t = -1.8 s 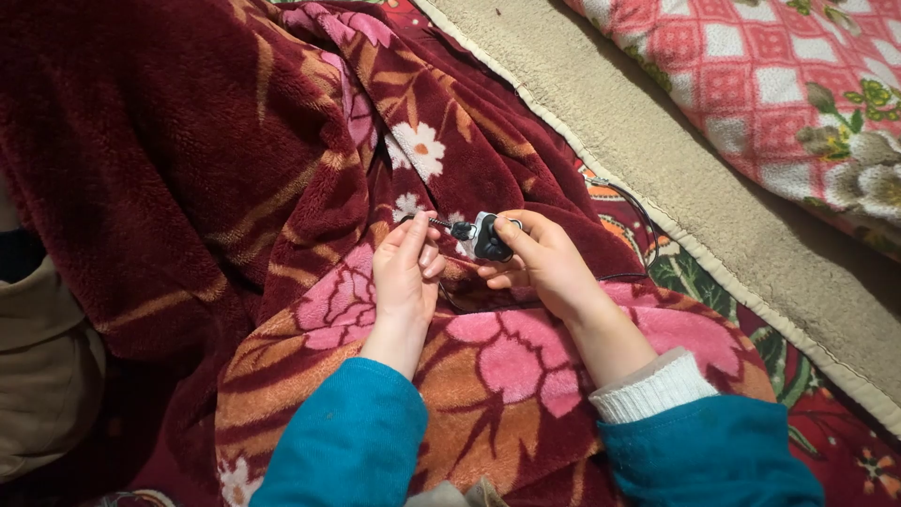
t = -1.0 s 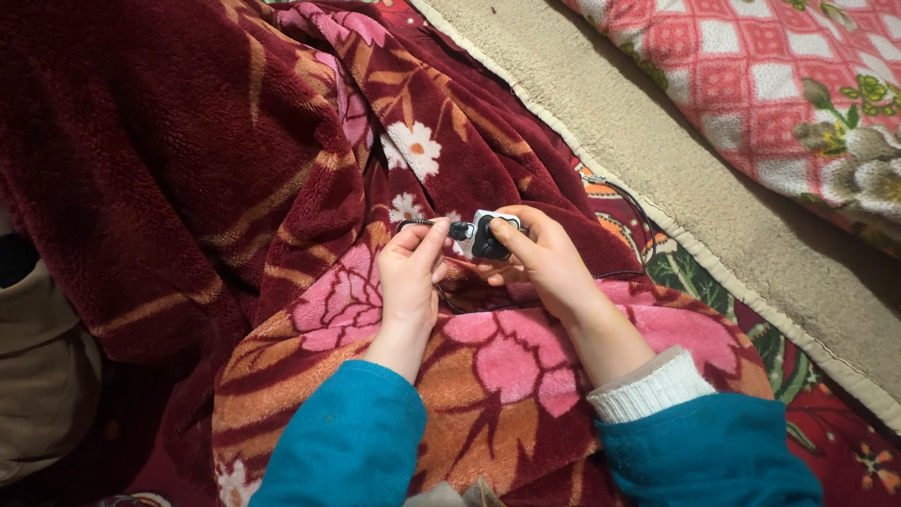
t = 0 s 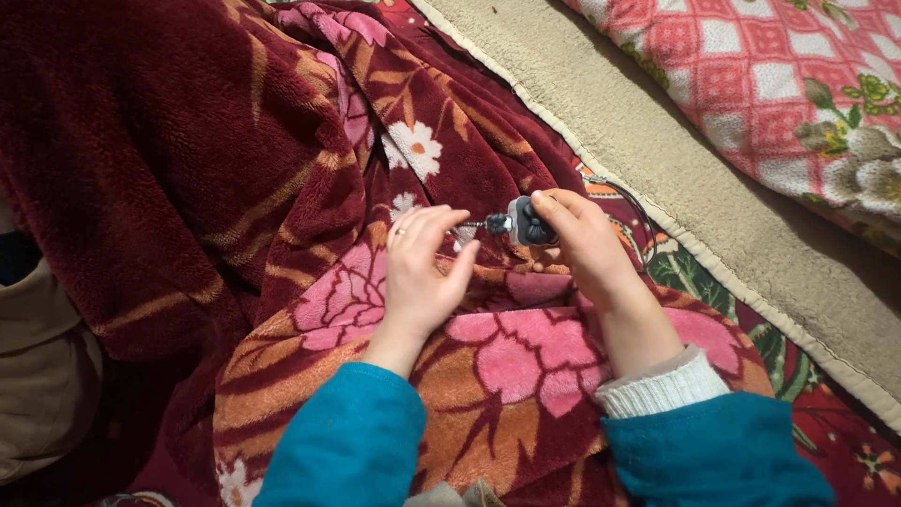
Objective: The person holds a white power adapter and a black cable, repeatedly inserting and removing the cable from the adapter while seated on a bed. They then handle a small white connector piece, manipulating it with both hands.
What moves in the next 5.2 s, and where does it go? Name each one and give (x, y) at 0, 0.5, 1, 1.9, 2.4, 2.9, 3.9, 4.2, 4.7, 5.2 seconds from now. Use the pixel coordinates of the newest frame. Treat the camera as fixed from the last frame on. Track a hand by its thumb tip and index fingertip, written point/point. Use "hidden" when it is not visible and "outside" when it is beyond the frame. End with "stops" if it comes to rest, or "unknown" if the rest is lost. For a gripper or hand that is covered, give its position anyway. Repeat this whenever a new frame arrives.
white power adapter with black bow cover: (532, 221) (524, 233) (522, 236) (528, 235) (526, 235) (526, 236) (536, 246) (541, 242) (533, 242) (543, 234)
black charging cable: (473, 224) (471, 243) (469, 248) (472, 249) (470, 248) (474, 251) (480, 253) (484, 247) (480, 245) (483, 237)
left hand: (477, 243)/(468, 216) (473, 246)/(476, 238) (474, 252)/(476, 245) (478, 253)/(483, 242) (469, 253)/(475, 246) (474, 255)/(478, 248) (481, 258)/(485, 247) (476, 250)/(481, 244) (475, 249)/(477, 243) (468, 246)/(472, 239)
right hand: (533, 194)/(522, 206) (517, 207)/(510, 223) (516, 209)/(509, 225) (521, 207)/(515, 221) (520, 209)/(513, 223) (519, 208)/(514, 223) (541, 221)/(526, 223) (544, 217)/(532, 217) (538, 221)/(525, 221) (549, 212)/(535, 213)

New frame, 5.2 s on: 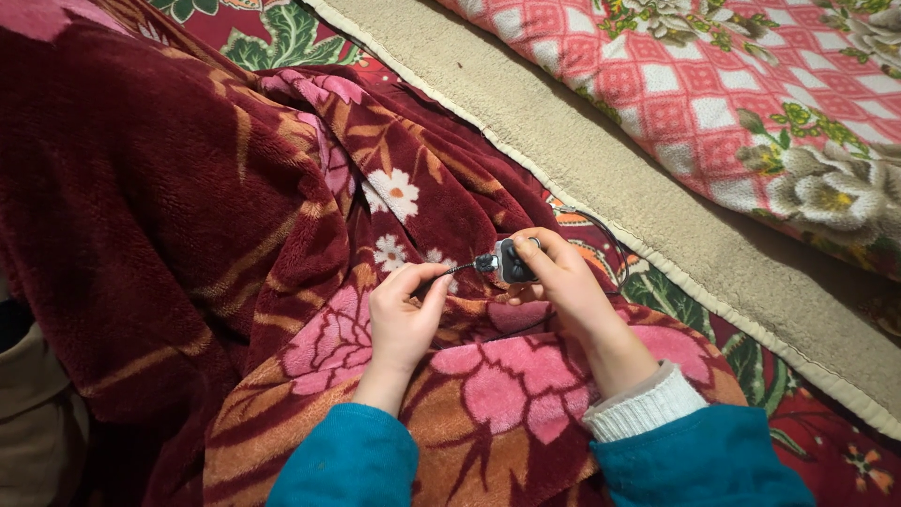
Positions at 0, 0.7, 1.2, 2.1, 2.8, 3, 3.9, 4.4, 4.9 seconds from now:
white power adapter with black bow cover: (517, 261) (509, 269) (498, 236) (478, 241) (544, 282) (539, 280) (525, 313) (501, 350) (488, 323)
black charging cable: (459, 268) (458, 280) (455, 271) (472, 273) (477, 291) stops
left hand: (446, 277)/(449, 270) (460, 283)/(463, 277) (448, 278)/(451, 272) (465, 282)/(471, 276) (474, 292)/(479, 287) (470, 288)/(474, 284) (469, 291)/(475, 288) (469, 291)/(475, 288) (473, 297)/(478, 291)
right hand: (519, 240)/(508, 241) (508, 245)/(498, 245) (527, 234)/(516, 233) (475, 274)/(473, 267) (479, 298)/(487, 308) (475, 291)/(481, 306) (478, 297)/(477, 293) (482, 289)/(480, 292) (483, 274)/(464, 283)

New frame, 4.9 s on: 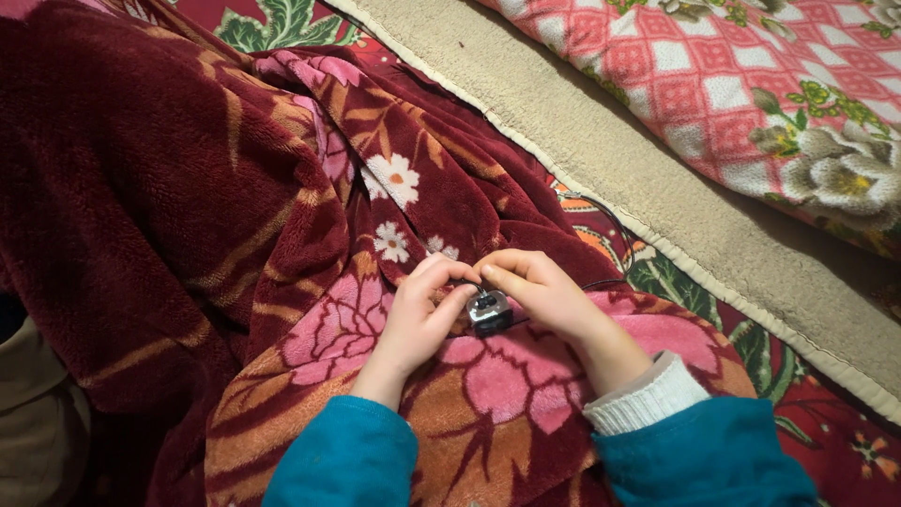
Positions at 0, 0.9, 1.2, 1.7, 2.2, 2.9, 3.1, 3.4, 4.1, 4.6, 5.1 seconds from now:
white power adapter with black bow cover: (490, 314) (495, 319) (496, 320) (497, 329) (495, 324) (483, 297) (488, 303) (512, 293) (517, 236) (497, 225) (465, 226)
black charging cable: (479, 284) (480, 290) (480, 290) (487, 298) (486, 299) (465, 279) (458, 270) (463, 267) (476, 266) (481, 274) (468, 272)
left hand: (475, 287)/(479, 281) (475, 289)/(480, 283) (477, 291)/(483, 284) (486, 298)/(489, 292) (483, 297)/(486, 291) (468, 281)/(470, 275) (456, 272)/(460, 267) (452, 267)/(456, 261) (467, 276)/(476, 265) (473, 285)/(486, 276) (468, 280)/(479, 273)
right hand: (485, 264)/(465, 273) (493, 298)/(483, 290) (489, 299)/(483, 290) (488, 309)/(485, 307) (489, 304)/(482, 300) (479, 316)/(477, 290) (478, 300)/(474, 286) (495, 252)/(480, 257) (532, 210)/(509, 231) (482, 249)/(491, 233) (480, 272)/(483, 214)

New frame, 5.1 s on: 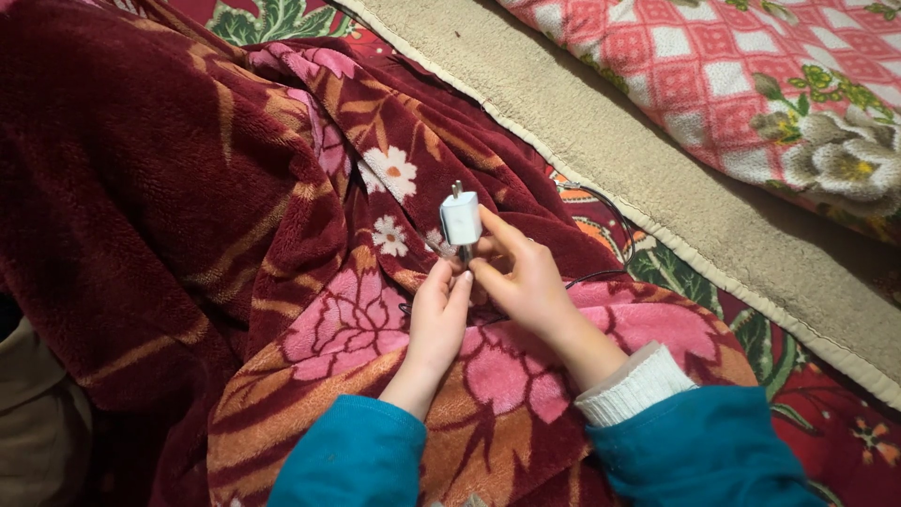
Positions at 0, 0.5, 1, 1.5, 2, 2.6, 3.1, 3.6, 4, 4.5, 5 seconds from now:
white power adapter with black bow cover: (460, 218) (454, 213) (453, 213) (453, 214) (454, 211) (457, 217) (457, 218) (454, 222) (472, 231) (475, 248) (475, 246)
left hand: (465, 273)/(476, 265) (464, 273)/(476, 269) (464, 273)/(476, 269) (467, 274)/(478, 269) (466, 269)/(469, 260) (473, 274)/(474, 263) (471, 272)/(474, 263) (472, 274)/(477, 266) (455, 265)/(467, 268) (447, 265)/(461, 276) (450, 265)/(464, 280)
right hand: (477, 265)/(479, 206) (477, 267)/(473, 216) (478, 267)/(469, 218) (479, 264)/(469, 221) (468, 265)/(471, 230) (477, 261)/(475, 240) (476, 259)/(472, 235) (476, 262)/(469, 236) (472, 258)/(467, 238) (468, 265)/(466, 260) (467, 263)/(470, 263)

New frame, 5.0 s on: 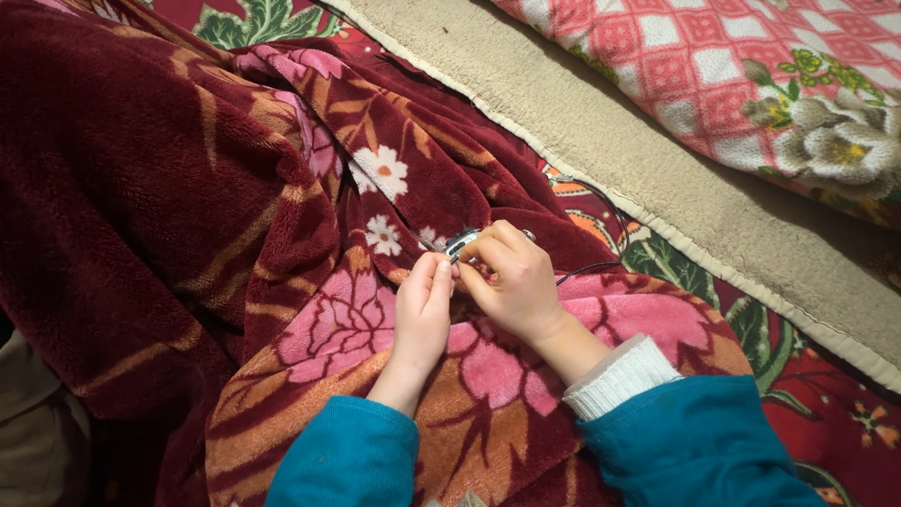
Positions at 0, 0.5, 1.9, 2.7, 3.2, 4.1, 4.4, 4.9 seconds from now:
white power adapter with black bow cover: (469, 242) (466, 244) (490, 232) (491, 232) (499, 228) stops
left hand: (444, 262)/(459, 277) (435, 258)/(453, 274) (443, 262)/(445, 260) (445, 264)/(442, 258) (452, 262)/(451, 255) (457, 267)/(455, 264) (451, 263)/(450, 258) (450, 265)/(453, 255)
right hand: (461, 259)/(464, 260) (456, 262)/(454, 263) (486, 235)/(480, 219) (484, 228)/(481, 231) (493, 217)/(495, 231) stops

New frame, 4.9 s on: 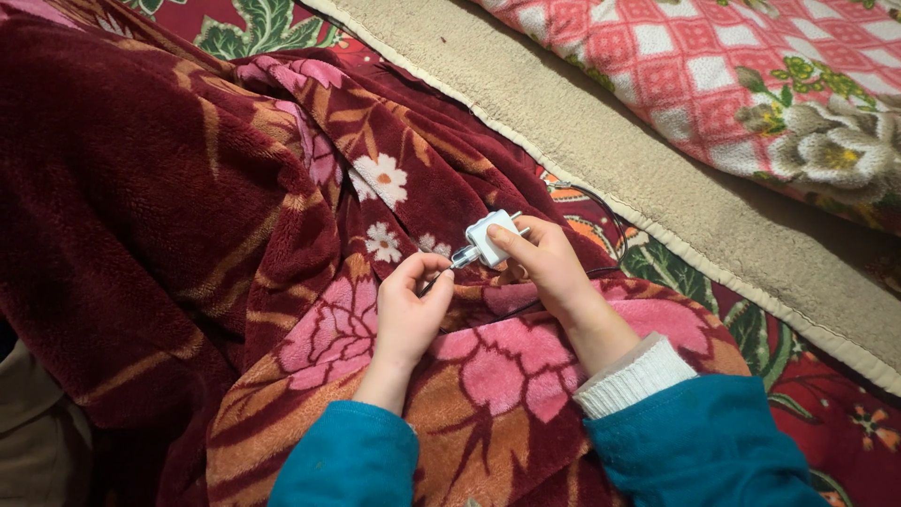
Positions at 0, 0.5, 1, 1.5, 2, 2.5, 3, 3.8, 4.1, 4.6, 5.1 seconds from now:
white power adapter with black bow cover: (494, 237) (496, 236) (494, 236) (493, 241) (493, 258) (493, 258) (492, 258) (491, 250) stops
black charging cable: (441, 272) (448, 278) (446, 281) (460, 302) (472, 321) (478, 324) (481, 326) (490, 318) (488, 317) (488, 313) (483, 311)
left hand: (447, 274)/(450, 264) (451, 270)/(461, 270) (450, 272)/(455, 270) (468, 292)/(472, 287) (483, 313)/(482, 305) (485, 318)/(488, 309) (495, 317)/(494, 310) (495, 308)/(493, 305) (491, 310)/(489, 303) (490, 304)/(490, 301) (490, 301)/(488, 297)
right hand: (486, 228)/(492, 243) (487, 229)/(493, 243) (487, 228)/(491, 242) (484, 241)/(483, 234) (493, 263)/(476, 239) (493, 263)/(474, 241) (492, 263)/(471, 243) (485, 249)/(476, 245) (482, 249)/(475, 244) (481, 246)/(478, 235) (481, 245)/(475, 237)

